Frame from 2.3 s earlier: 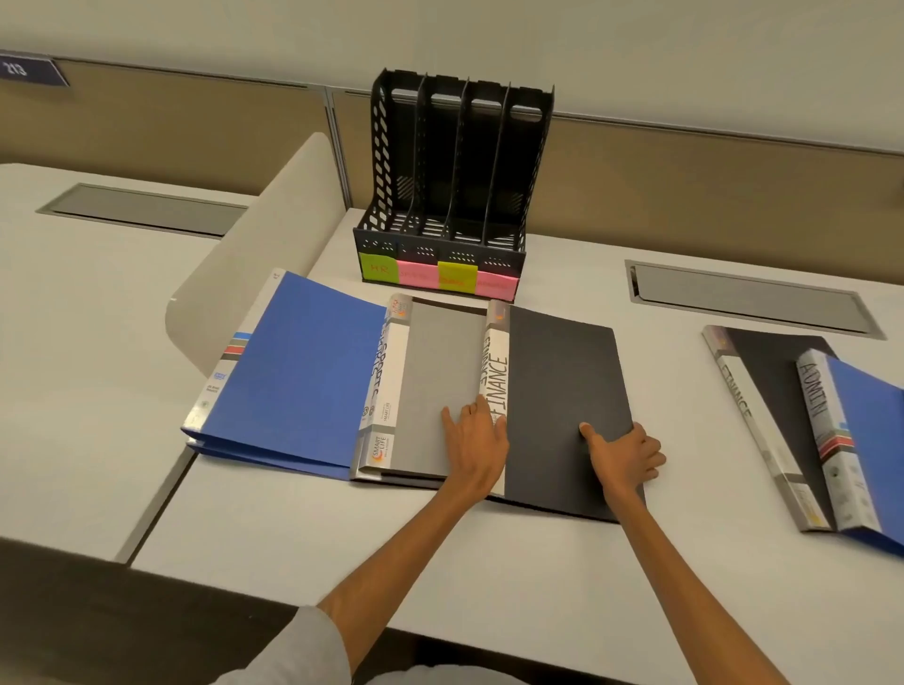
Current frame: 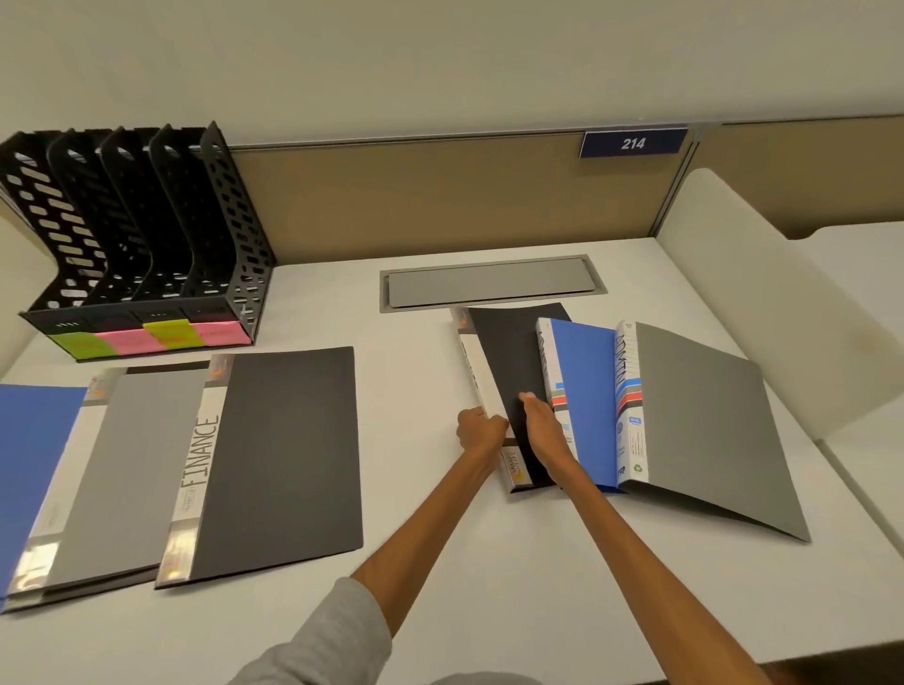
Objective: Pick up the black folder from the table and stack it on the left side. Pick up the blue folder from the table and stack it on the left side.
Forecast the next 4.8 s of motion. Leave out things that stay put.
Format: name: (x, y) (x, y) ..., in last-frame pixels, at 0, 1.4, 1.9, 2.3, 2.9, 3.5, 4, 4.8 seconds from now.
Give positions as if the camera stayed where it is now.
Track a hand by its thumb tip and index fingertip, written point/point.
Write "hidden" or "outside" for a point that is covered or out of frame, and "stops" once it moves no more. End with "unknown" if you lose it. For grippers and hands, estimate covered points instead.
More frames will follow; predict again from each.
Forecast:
black FINANCE folder: (508, 381) (469, 289) (470, 301) (388, 369) (282, 443) (277, 447) (273, 447) (262, 459)
left hand: (503, 423)/(497, 418) (486, 319)/(453, 294) (472, 332)/(444, 307) (341, 396)/(321, 381) (204, 476)/(193, 470) (197, 483)/(170, 466) (228, 479)/(213, 443) (443, 446)/(435, 421)
right hand: (525, 399)/(522, 397) (479, 354)/(475, 352) (477, 358)/(487, 345) (412, 401)/(461, 373) (318, 463)/(369, 435) (307, 475)/(358, 442) (310, 467)/(355, 441) (496, 426)/(522, 410)

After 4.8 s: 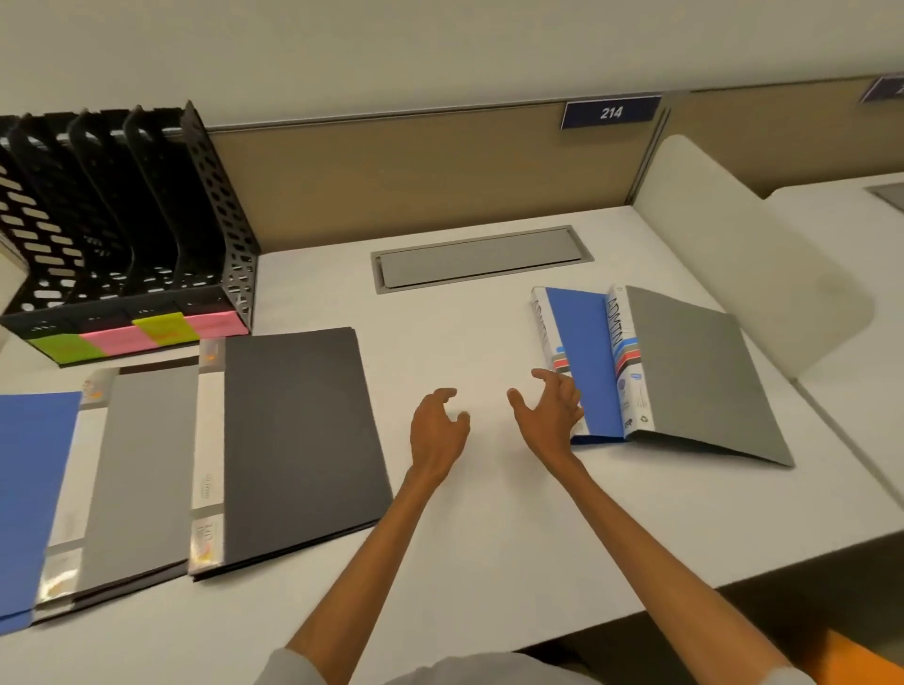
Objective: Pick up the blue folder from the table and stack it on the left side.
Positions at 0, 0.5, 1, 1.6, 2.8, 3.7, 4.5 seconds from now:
blue ADMIN folder: (582, 360) (582, 360) (586, 353) (601, 290) (542, 279) (418, 386) (411, 393)
left hand: (464, 413)/(453, 391) (603, 394)/(553, 392) (608, 399)/(567, 381) (608, 325)/(566, 298) (548, 315)/(500, 293) (369, 422)/(342, 420) (475, 396)/(470, 365)
right hand: (512, 391)/(533, 374) (611, 381)/(624, 353) (608, 382)/(620, 351) (619, 342)/(628, 323) (574, 314)/(574, 322) (455, 406)/(489, 379) (565, 361)/(579, 345)

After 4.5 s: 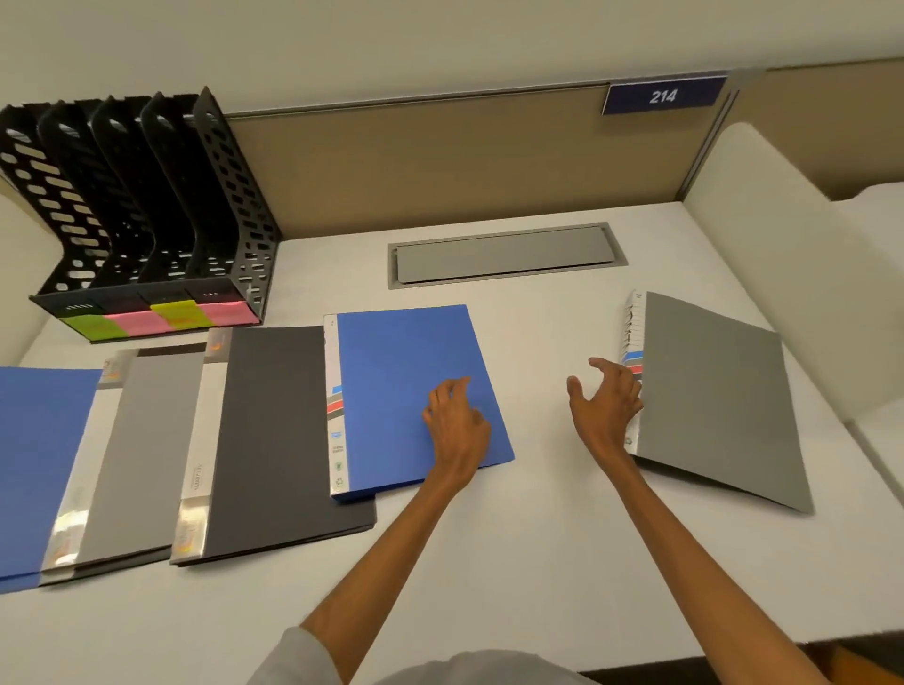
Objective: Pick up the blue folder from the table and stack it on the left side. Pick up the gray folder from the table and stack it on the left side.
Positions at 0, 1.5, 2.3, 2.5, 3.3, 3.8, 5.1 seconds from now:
gray ADMIN folder: (713, 395) (662, 374) (562, 293) (526, 299) (422, 367) (416, 376) (431, 367)
left hand: (468, 412)/(467, 378) (630, 402)/(592, 377) (574, 314)/(528, 285) (523, 318)/(480, 293) (352, 402)/(336, 397) (351, 427)/(327, 415) (302, 496)/(285, 466)
right hand: (573, 381)/(592, 364) (712, 399)/(763, 401) (571, 338)/(595, 336) (542, 339)/(566, 337) (446, 377)/(486, 363) (438, 385)/(480, 377) (307, 461)/(325, 438)

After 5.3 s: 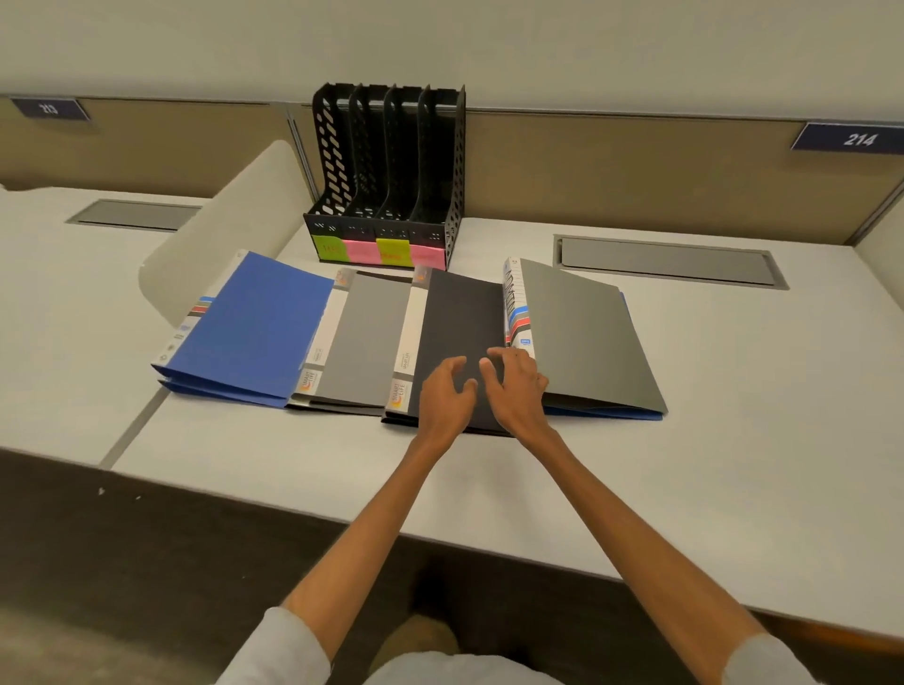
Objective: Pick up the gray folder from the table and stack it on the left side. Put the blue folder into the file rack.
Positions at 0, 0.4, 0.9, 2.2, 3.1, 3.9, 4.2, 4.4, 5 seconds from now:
blue HR folder: (250, 325) (250, 325) (250, 325) (253, 325) (256, 314) (220, 176) (226, 158) (240, 152) (284, 127)
left hand: (473, 379)/(461, 357) (415, 351)/(408, 333) (313, 321)/(310, 306) (202, 352)/(170, 343) (206, 318)/(197, 315) (203, 264)/(165, 249) (220, 246)/(184, 241) (235, 247)/(191, 237) (271, 218)/(254, 201)
right hand: (485, 362)/(492, 352) (445, 332)/(451, 327) (346, 305)/(351, 301) (258, 341)/(273, 326) (258, 334)/(275, 322) (169, 173)/(224, 162) (173, 172)/(213, 133) (184, 166)/(219, 125) (227, 133)/(260, 95)

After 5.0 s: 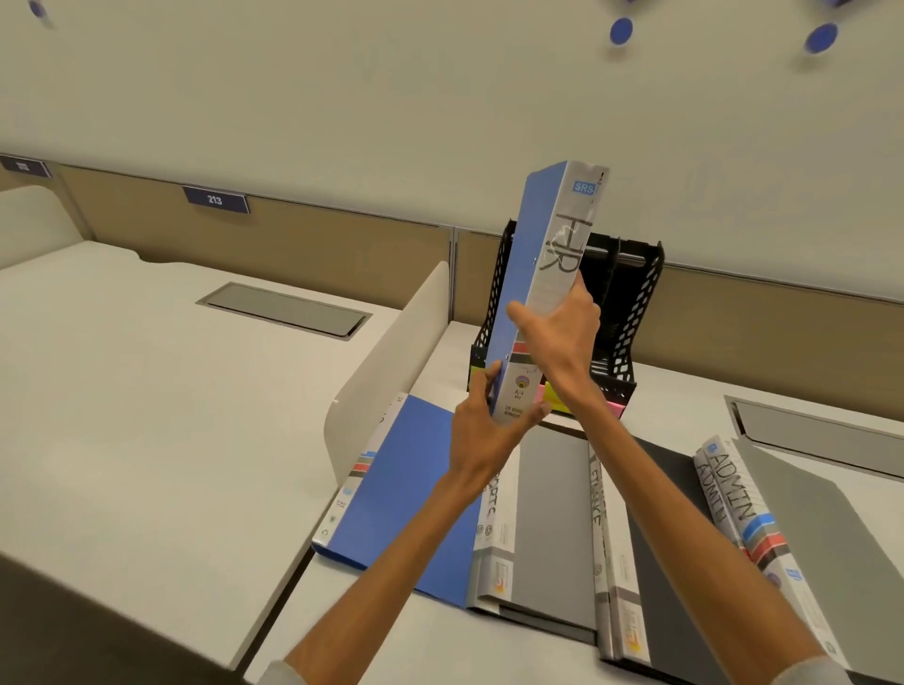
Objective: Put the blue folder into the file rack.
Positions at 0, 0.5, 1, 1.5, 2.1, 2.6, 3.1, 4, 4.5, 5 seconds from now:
blue HR folder: (544, 290) (511, 265) (506, 266) (506, 257) (518, 258) (505, 252) (495, 252) (487, 272) (485, 278) (484, 282)
left hand: (546, 401)/(502, 366) (496, 338)/(484, 318) (486, 342)/(478, 333) (485, 338)/(473, 342) (485, 341)/(467, 340) (496, 337)/(475, 328) (493, 339)/(477, 329) (485, 338)/(466, 342) (491, 363)/(474, 351) (439, 407)/(440, 383)
right hand: (509, 300)/(548, 263) (488, 259)/(525, 234) (485, 269)/(523, 245) (482, 264)/(520, 245) (492, 270)/(529, 261) (487, 222)/(532, 190) (479, 185)/(476, 196) (471, 212)/(474, 238) (477, 231)/(470, 251) (488, 316)/(497, 308)

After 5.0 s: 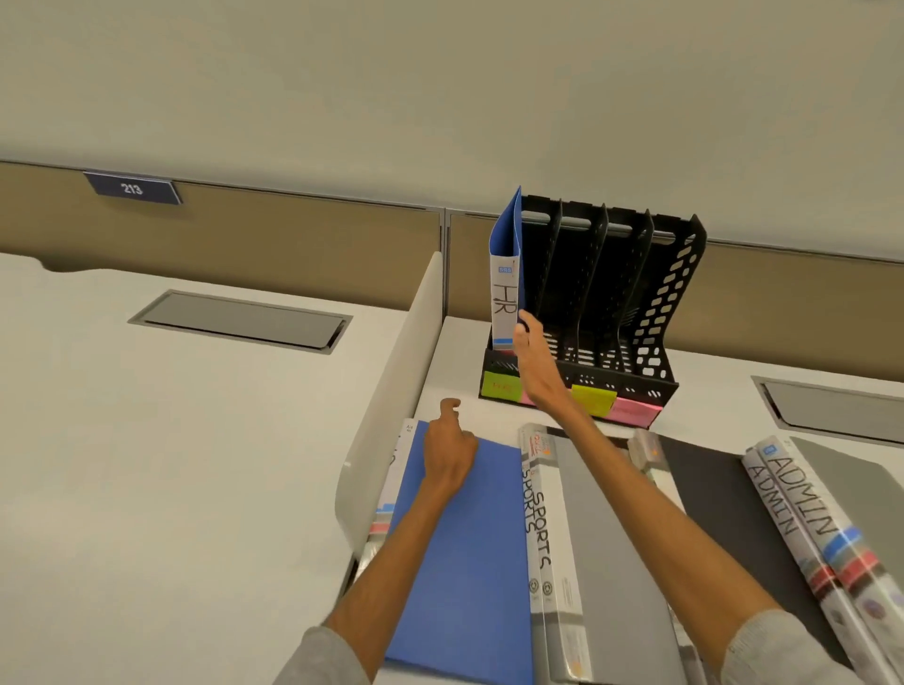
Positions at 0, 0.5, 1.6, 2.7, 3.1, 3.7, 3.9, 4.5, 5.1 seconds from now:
blue HR folder: (459, 551) (459, 551) (454, 522) (516, 347) (567, 296) (536, 290) (537, 276) (542, 269) (553, 259)
left hand: (462, 438)/(458, 407) (403, 542)/(413, 504) (451, 586)/(388, 559) (545, 440)/(494, 405) (595, 394)/(548, 359) (561, 343)/(517, 315) (536, 365)/(496, 337) (538, 352)/(492, 333) (550, 342)/(484, 326)
right hand: (516, 326)/(521, 312) (466, 495)/(469, 474) (478, 534)/(477, 504) (591, 296)/(587, 272) (646, 157)/(637, 129) (534, 161)/(537, 169) (538, 157)/(530, 165) (557, 155)/(544, 159) (599, 160)/(588, 149)

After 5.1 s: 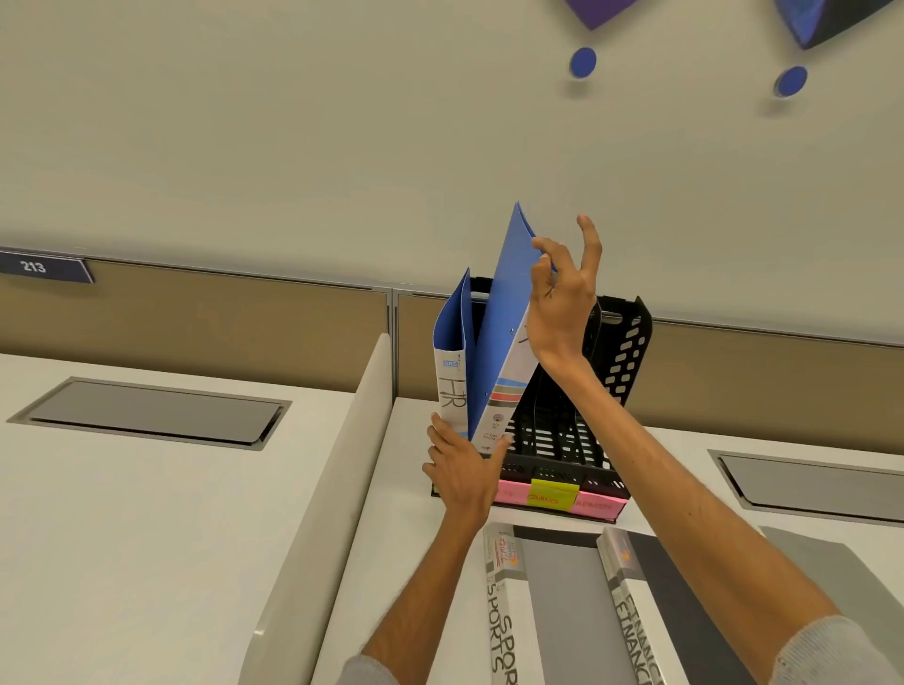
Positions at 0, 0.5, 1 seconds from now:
left hand: (507, 436)/(435, 419) (489, 433)/(433, 422) (487, 435)/(432, 414)
right hand: (545, 258)/(533, 245) (536, 254)/(524, 244) (565, 266)/(550, 254)

